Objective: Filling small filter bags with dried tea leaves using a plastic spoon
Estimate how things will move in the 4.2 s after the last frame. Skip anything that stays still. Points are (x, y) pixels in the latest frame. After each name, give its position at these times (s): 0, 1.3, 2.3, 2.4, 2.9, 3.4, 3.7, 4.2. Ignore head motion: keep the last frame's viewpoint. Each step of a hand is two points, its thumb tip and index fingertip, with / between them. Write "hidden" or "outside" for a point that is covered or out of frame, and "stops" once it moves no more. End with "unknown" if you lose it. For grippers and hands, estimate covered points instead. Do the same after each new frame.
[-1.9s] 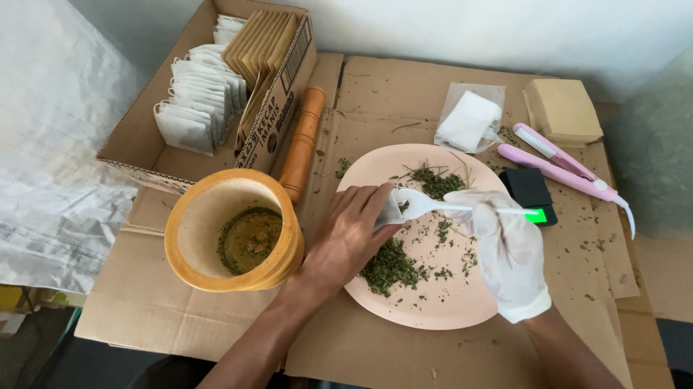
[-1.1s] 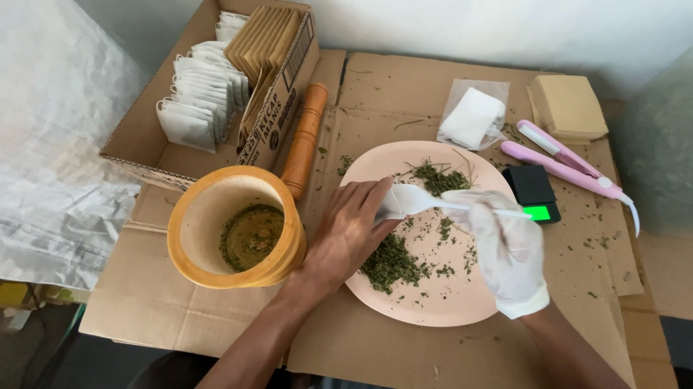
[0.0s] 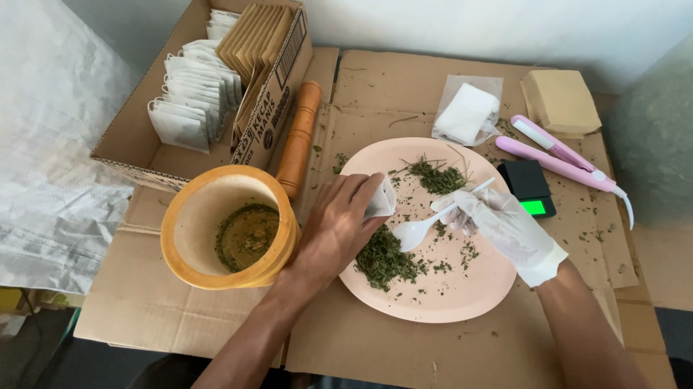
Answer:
white plastic spoon: (431, 220) (440, 200) (447, 248) stops
white filter bag with tea leaves: (382, 199) (384, 201) (385, 200) (386, 200) (400, 213) (407, 205) (412, 207) (417, 206)
left hand: (384, 216)/(383, 179) (393, 218)/(385, 176) (392, 217)/(386, 179) (393, 218)/(387, 180) (416, 234)/(407, 193) (396, 198)/(395, 195) (402, 207)/(401, 203) (404, 208)/(402, 210)
right hand: (452, 195)/(444, 206) (479, 203)/(460, 192) (502, 211)/(496, 216) (500, 219)/(507, 224) (416, 209)/(417, 199) (429, 205)/(431, 196) (433, 203)/(435, 199) (416, 222)/(415, 190)

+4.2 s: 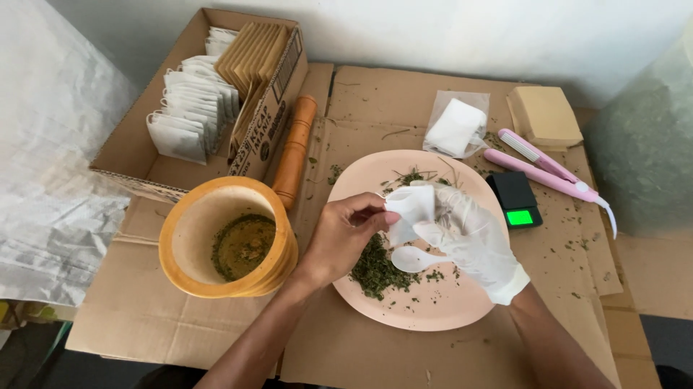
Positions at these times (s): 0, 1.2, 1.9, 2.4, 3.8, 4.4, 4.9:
left hand: (397, 216)/(395, 218) (397, 212)/(395, 213) (390, 207)/(396, 210) (401, 219)/(399, 205) (395, 216)/(394, 214) (402, 222)/(403, 220) (396, 211)/(401, 211)
right hand: (408, 229)/(407, 199) (393, 236)/(397, 213) (388, 230)/(394, 213) (400, 226)/(402, 201) (401, 236)/(394, 209) (412, 232)/(412, 217) (405, 225)/(402, 209)

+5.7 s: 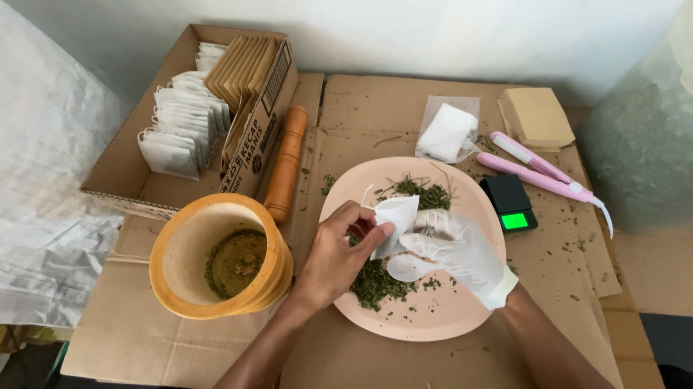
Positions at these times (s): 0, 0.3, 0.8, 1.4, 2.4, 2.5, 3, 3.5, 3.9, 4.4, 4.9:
white filter bag with tea leaves: (394, 224) (394, 226) (404, 224) (417, 223) (411, 223) (409, 231) (406, 238) (416, 242) (412, 225) (421, 221) (430, 212)
left hand: (388, 227)/(376, 231) (391, 229)/(378, 232) (387, 223)/(389, 228) (393, 227)/(393, 222) (401, 239)/(390, 251) (400, 243)/(393, 248) (398, 248)/(389, 252) (409, 250)/(392, 261) (401, 243)/(388, 252) (397, 242)/(398, 242) (423, 203)/(428, 198)
right hand: (390, 243)/(393, 230) (396, 244)/(397, 229) (394, 240)/(393, 218) (403, 235)/(405, 213) (416, 223)/(415, 209) (419, 220)/(423, 209) (411, 226)/(415, 214) (428, 213)/(422, 204) (429, 218)/(428, 205) (432, 218)/(433, 208) (425, 232)/(423, 187)

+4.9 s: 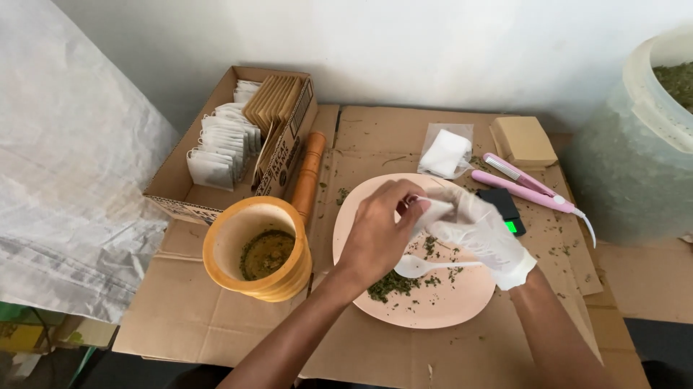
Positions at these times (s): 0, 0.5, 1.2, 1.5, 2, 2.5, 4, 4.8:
white filter bag with tea leaves: (429, 213) (425, 213) (508, 198) (505, 201) (506, 202) (519, 196) (211, 173) (210, 173)
left hand: (422, 203)/(427, 200) (421, 199)/(421, 191) (447, 226)/(453, 205) (440, 243)/(445, 225) (424, 248)/(429, 231) (428, 248)/(433, 233) (196, 182)/(196, 113) (188, 175)/(198, 114)
right hand: (425, 231)/(424, 195) (429, 235)/(427, 224) (518, 194)/(532, 186) (545, 196)/(550, 194) (527, 200)/(531, 194) (540, 195)/(547, 180) (218, 171)/(225, 161) (231, 181)/(219, 151)

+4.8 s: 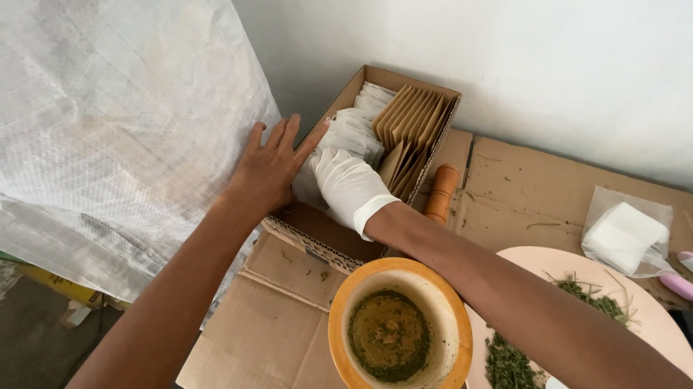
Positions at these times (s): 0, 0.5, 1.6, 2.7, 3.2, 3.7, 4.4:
clear plastic packet of filter bags: (626, 233) (626, 233) (626, 233) (626, 233) (626, 233) (615, 219) (623, 223)
left hand: (287, 185)/(323, 124) (293, 198)/(313, 122) (505, 269)/(532, 232) (542, 343)/(546, 346) (588, 321)/(583, 312) (584, 240)/(579, 239) (611, 257)/(633, 233)
right hand: (327, 200)/(323, 163) (303, 221)/(324, 168) (598, 312)/(584, 296) (649, 360)/(652, 345) (658, 324)/(654, 304) (595, 249)/(592, 243) (596, 249)/(595, 238)

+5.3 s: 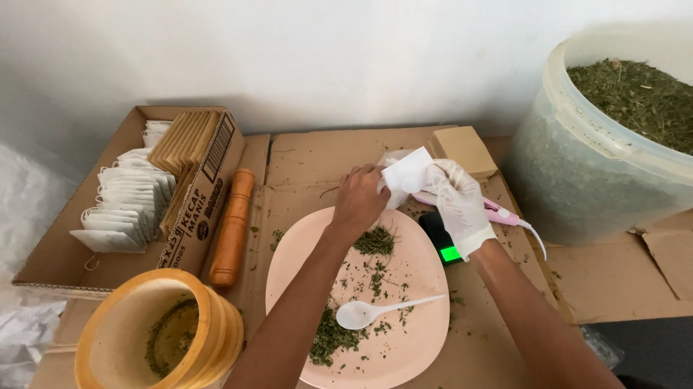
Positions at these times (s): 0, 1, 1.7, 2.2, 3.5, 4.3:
empty white filter bag: (408, 171) (410, 176) (400, 231) (390, 221) (365, 300) (363, 293)
clear plastic packet of filter bags: (394, 186) (396, 161) (395, 163) (383, 176) stops
left hand: (385, 187)/(385, 177) (401, 191)/(403, 175) (403, 189)/(405, 166) (372, 233)/(366, 205) (342, 295)/(346, 288) (355, 301)/(354, 285)
right hand: (430, 170)/(424, 165) (420, 170)/(416, 166) (414, 218)/(408, 215) (415, 209)/(409, 211) (374, 291)/(360, 276) (371, 286)/(362, 274)

